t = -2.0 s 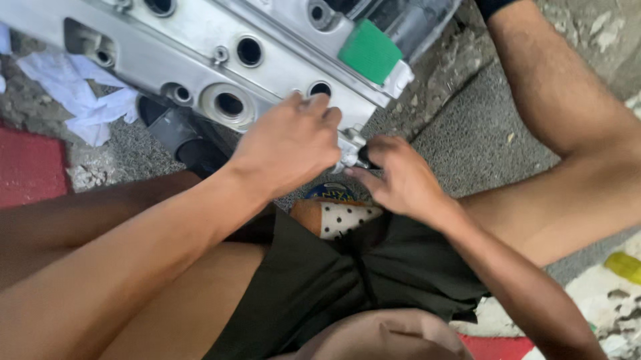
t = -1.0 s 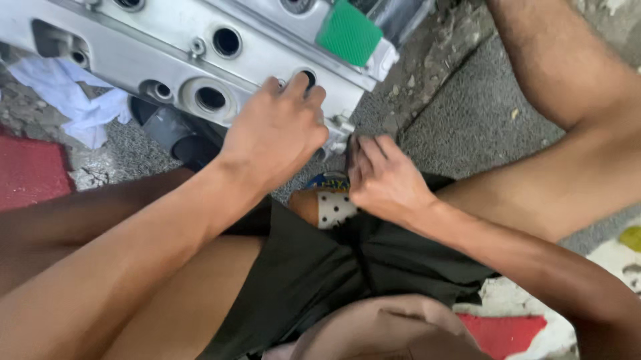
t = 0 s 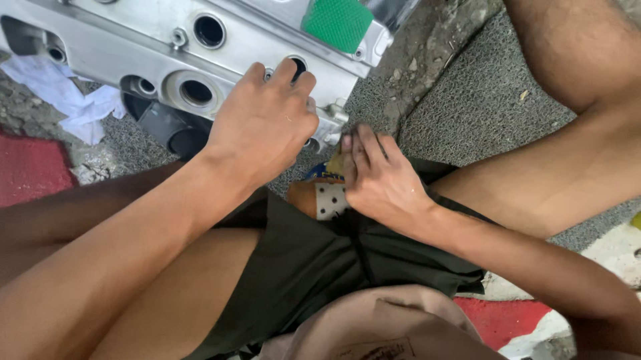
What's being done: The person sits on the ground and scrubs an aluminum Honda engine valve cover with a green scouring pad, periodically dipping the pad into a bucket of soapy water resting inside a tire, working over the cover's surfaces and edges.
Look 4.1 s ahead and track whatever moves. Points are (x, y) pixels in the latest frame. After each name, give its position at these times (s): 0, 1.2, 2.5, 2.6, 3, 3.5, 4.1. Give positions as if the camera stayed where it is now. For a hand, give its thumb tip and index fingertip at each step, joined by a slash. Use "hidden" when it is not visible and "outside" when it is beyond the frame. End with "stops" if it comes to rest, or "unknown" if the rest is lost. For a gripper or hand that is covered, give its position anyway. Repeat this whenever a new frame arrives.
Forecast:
aluminum Honda valve cover: (155, 24) outside stops
green scouring pad: (338, 23) (335, 23) (322, 124) (314, 117) (282, 109) (276, 103) (328, 105)
black sandpaper with yellow backing: (347, 140) (402, 111) (379, 131) (366, 119) (334, 117) (338, 109) (378, 120)
left hand: (289, 123)/(286, 117) (305, 71)/(338, 20) (355, 132)/(356, 87) (345, 120)/(342, 100) (320, 110)/(304, 103) (322, 105)/(301, 96) (352, 116)/(376, 66)
right hand: (359, 168)/(352, 133) (396, 113)/(403, 81) (357, 133)/(358, 123) (340, 140)/(346, 128) (349, 116)/(350, 113) (354, 115)/(359, 111) (369, 103)/(373, 100)

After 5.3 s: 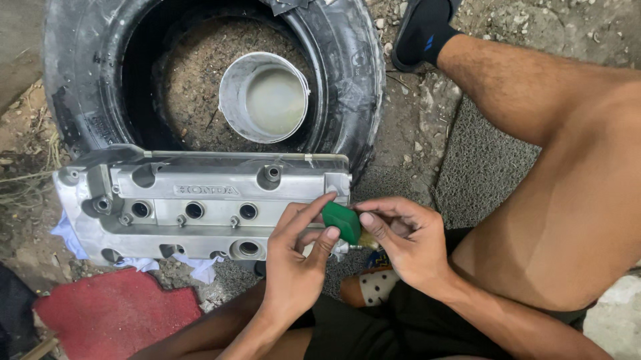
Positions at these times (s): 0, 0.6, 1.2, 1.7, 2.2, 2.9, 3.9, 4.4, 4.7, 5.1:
green scouring pad: (342, 222) (352, 226) (352, 224) (352, 228) (351, 234) (349, 235) (352, 235) (353, 229) (351, 221) (357, 231)
black sandpaper with yellow backing: (367, 236) (373, 236) (372, 218) (373, 222) (371, 223) (328, 233) (373, 223) (363, 238) (357, 247) (351, 257)
left hand: (338, 230)/(334, 193) (345, 236)/(347, 203) (349, 241)/(343, 199) (344, 244)/(342, 216) (340, 243)/(340, 213) (340, 246)/(344, 214) (341, 245)/(343, 221) (341, 241)/(338, 225) (339, 233)/(336, 226) (342, 241)/(334, 231)
right hand: (366, 220)/(361, 206) (374, 219)/(364, 205) (363, 237)/(359, 205) (364, 240)/(359, 207) (362, 247)/(361, 209) (360, 243)/(363, 219) (362, 245)/(359, 214) (360, 234)/(360, 210) (360, 219)/(362, 200) (366, 223)/(361, 206)

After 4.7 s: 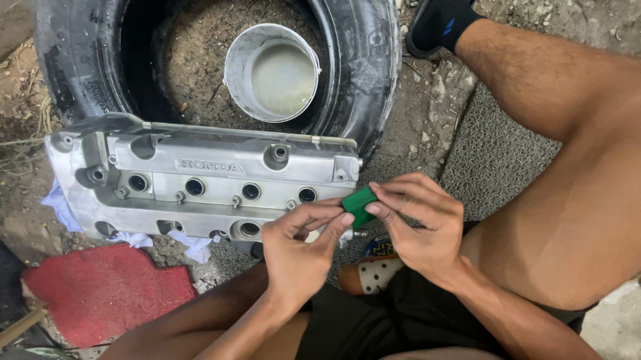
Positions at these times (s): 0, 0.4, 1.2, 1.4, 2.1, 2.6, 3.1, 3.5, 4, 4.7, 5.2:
green scouring pad: (360, 206) (365, 217) (362, 232) (356, 227) (359, 223) (356, 240) (354, 248) (355, 246) (367, 220) (377, 238) (381, 246)
black sandpaper with yellow backing: (364, 233) (357, 243) hidden hidden hidden hidden hidden hidden (380, 235) (390, 253) (391, 259)
left hand: (346, 218)/(343, 210) (349, 226)/(341, 216) (360, 248)/(351, 231) (355, 241)/(345, 225) (360, 234)/(347, 227) (350, 249)/(338, 231) (343, 262)/(336, 241) (344, 257)/(341, 239) (352, 237)/(349, 220) (371, 257)/(369, 234) (358, 265)/(372, 241)
right hand: (369, 205)/(372, 185) (374, 210)/(371, 192) (371, 223)/(372, 210) (369, 228)/(368, 211) (357, 245)/(367, 222) (355, 257)/(361, 236) (356, 263)/(359, 244) (360, 261)/(366, 243) (378, 221)/(379, 219) (386, 230)/(386, 228) (384, 240)/(391, 236)

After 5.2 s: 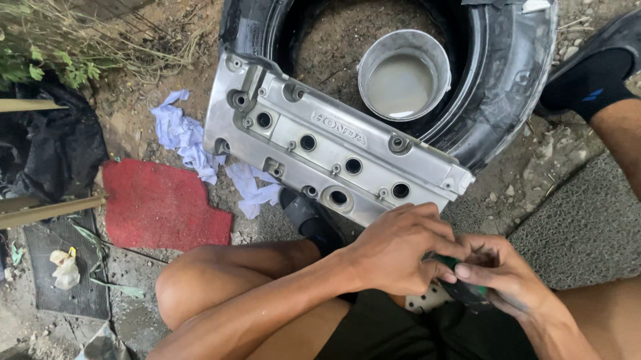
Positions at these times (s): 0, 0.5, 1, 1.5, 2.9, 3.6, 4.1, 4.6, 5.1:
aluminum Honda valve cover: (332, 146) (332, 146) (332, 146) (331, 144) (313, 147) (321, 145) (320, 148) (328, 143) (323, 141)
green scouring pad: (459, 272) (456, 271) (455, 238) (485, 225) (497, 177) (476, 200) (478, 197) (477, 198) (493, 188)
black sandpaper with yellow backing: (465, 288) (459, 292) (457, 255) (488, 244) (520, 186) (502, 211) hidden hidden hidden
left hand: (438, 277)/(462, 261) (434, 274)/(457, 263) (436, 240)/(447, 207) (441, 201)/(449, 175) (417, 195)/(413, 147) (414, 209)/(407, 159) (411, 213)/(403, 161) (404, 205)/(453, 175) (410, 200)/(416, 159)
right hand: (458, 269)/(463, 269) (455, 269)/(453, 268) (464, 242)/(462, 244) (499, 227)/(495, 232) (490, 182)/(491, 177) (470, 204)/(476, 199) (470, 204)/(475, 195) (473, 202)/(475, 196) (488, 190)/(493, 187)

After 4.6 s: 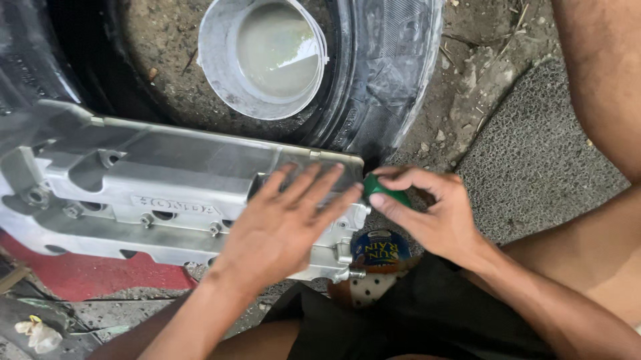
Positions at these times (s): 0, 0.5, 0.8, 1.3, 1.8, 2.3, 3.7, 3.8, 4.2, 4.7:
aluminum Honda valve cover: (178, 198) (172, 197) (175, 200) (174, 197) (172, 200) (168, 207) (186, 207) stops
green scouring pad: (384, 192) (399, 175) (392, 180) (390, 180) (376, 188) (381, 180) (399, 219) (393, 214) (385, 221) (379, 221)
black sandpaper with yellow backing: hidden hidden hidden hidden hidden hidden (420, 226) (413, 220) (405, 227) hidden
left hand: (304, 230)/(346, 182) (305, 229)/(298, 177) (342, 243)/(342, 185) (298, 218)/(261, 184) (333, 200)/(306, 174) (317, 184)/(304, 174) (324, 222)/(318, 200) stops
right hand: (380, 199)/(382, 188) (393, 181)/(398, 173) (386, 188)/(390, 178) (382, 190)/(386, 180) (368, 199)/(376, 184) (371, 192)/(378, 181) (397, 230)/(398, 209) (394, 226)/(390, 197) (383, 235)/(373, 202) (381, 235)/(371, 205)

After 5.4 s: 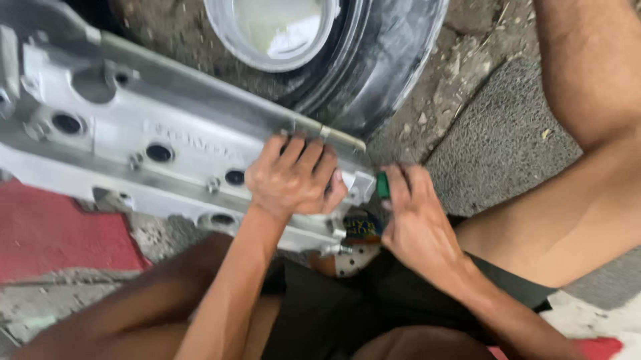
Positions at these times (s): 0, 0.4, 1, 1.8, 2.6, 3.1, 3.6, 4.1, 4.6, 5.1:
aluminum Honda valve cover: (172, 145) (176, 144) (175, 144) (181, 147) (188, 140) (184, 142) (190, 143) (183, 149) (178, 144) (185, 147)
green scouring pad: (383, 185) (383, 170) (380, 175) (378, 184) (369, 197) (367, 194) (374, 175) (370, 194) stops
left hand: (338, 168)/(325, 154) (340, 168)/(325, 153) (336, 170)/(322, 153) (331, 173)/(321, 153) (325, 177)/(319, 158) (322, 180)/(317, 158) (319, 177)/(318, 157) (322, 178)/(316, 157) stops
right hand: (397, 210)/(387, 160) (401, 206)/(383, 161) (399, 211)/(381, 163) (396, 216)/(382, 168) (383, 228)/(377, 173) (381, 228)/(375, 176) (382, 190)/(367, 169) (380, 223)/(375, 173) (385, 220)/(376, 168) (386, 226)/(378, 175)

